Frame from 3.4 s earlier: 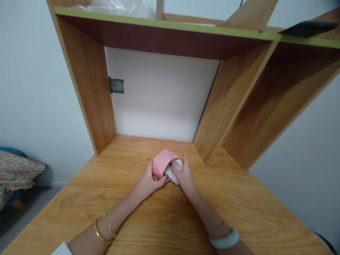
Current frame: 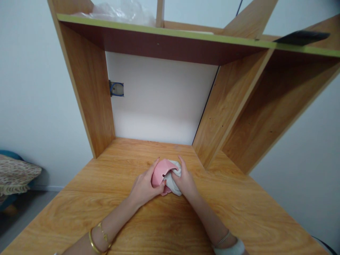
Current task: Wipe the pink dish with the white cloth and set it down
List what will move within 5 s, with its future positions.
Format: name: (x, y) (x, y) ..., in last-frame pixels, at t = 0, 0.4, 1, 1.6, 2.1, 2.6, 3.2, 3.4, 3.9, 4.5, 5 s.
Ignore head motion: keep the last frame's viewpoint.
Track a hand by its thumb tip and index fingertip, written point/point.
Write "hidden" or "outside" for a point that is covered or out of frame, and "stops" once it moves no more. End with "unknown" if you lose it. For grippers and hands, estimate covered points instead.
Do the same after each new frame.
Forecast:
pink faceted dish: (162, 174) (168, 163) (161, 171) (166, 164) (163, 167) (162, 172) (164, 165) (162, 166) (163, 174) (164, 165) (164, 173)
left hand: (164, 183)/(158, 160) (169, 184)/(158, 161) (163, 181)/(157, 163) (166, 181)/(153, 158) (166, 182)/(158, 166) (162, 186)/(158, 163) (166, 180)/(159, 167) (164, 177)/(159, 167) (164, 184)/(160, 162) (165, 179)/(155, 162) (164, 187)/(160, 163)

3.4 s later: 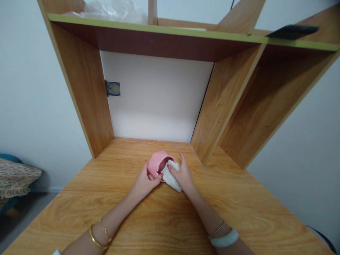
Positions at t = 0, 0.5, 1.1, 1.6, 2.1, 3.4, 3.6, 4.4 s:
pink faceted dish: (160, 164) (162, 171) (162, 163) (163, 170) (164, 163) (161, 164) (160, 169) (160, 165)
left hand: (163, 174)/(157, 164) (163, 181)/(158, 160) (163, 176)/(154, 159) (163, 184)/(159, 161) (164, 180)/(153, 157) (163, 178)/(153, 156) (163, 180)/(154, 157) (163, 177)/(155, 160)

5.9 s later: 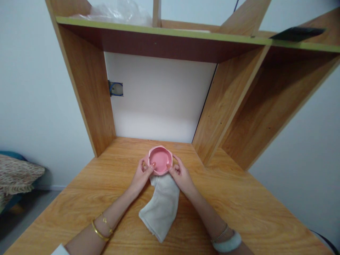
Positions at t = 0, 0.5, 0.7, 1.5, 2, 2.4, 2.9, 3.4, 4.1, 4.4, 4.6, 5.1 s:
pink faceted dish: (160, 160) (181, 157) (192, 160) stops
white cloth: (163, 205) (163, 205) (163, 205) (163, 205) (163, 193) (165, 188) (192, 179) (205, 196) (192, 206) (192, 206) (193, 205) (197, 206)
left hand: (156, 165)/(151, 159) (157, 169)/(158, 163) (155, 171)/(158, 167) (153, 173)/(157, 171) (150, 170)/(148, 172) (149, 170)/(149, 172) (152, 171)/(152, 171) (164, 179)/(160, 183) (156, 187)/(150, 187) (156, 189)/(154, 187) (158, 180)/(156, 180) (166, 186)/(169, 185)
right hand: (169, 166)/(170, 155) (189, 161)/(188, 153) (200, 162)/(198, 156) (181, 160)/(175, 157) (147, 235)/(151, 228) (171, 216)/(160, 206) (223, 183)/(225, 174) (240, 209)/(241, 202) (227, 208)/(228, 200) (225, 204)/(229, 207) (228, 205)/(232, 210) (228, 210)/(235, 219)

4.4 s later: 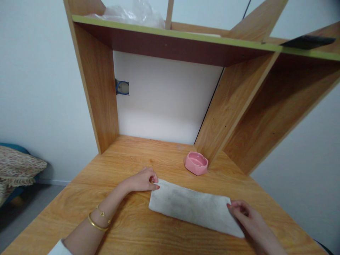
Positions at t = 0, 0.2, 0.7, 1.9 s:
white cloth: (194, 207) (195, 206) (199, 207) (170, 197)
left hand: (159, 189)/(157, 186) (161, 179)/(159, 179) (169, 186)/(172, 185) (149, 170)/(152, 175)
right hand: (227, 206)/(230, 210) (229, 208)/(234, 213) (229, 212)/(236, 222) (158, 181)/(159, 179)

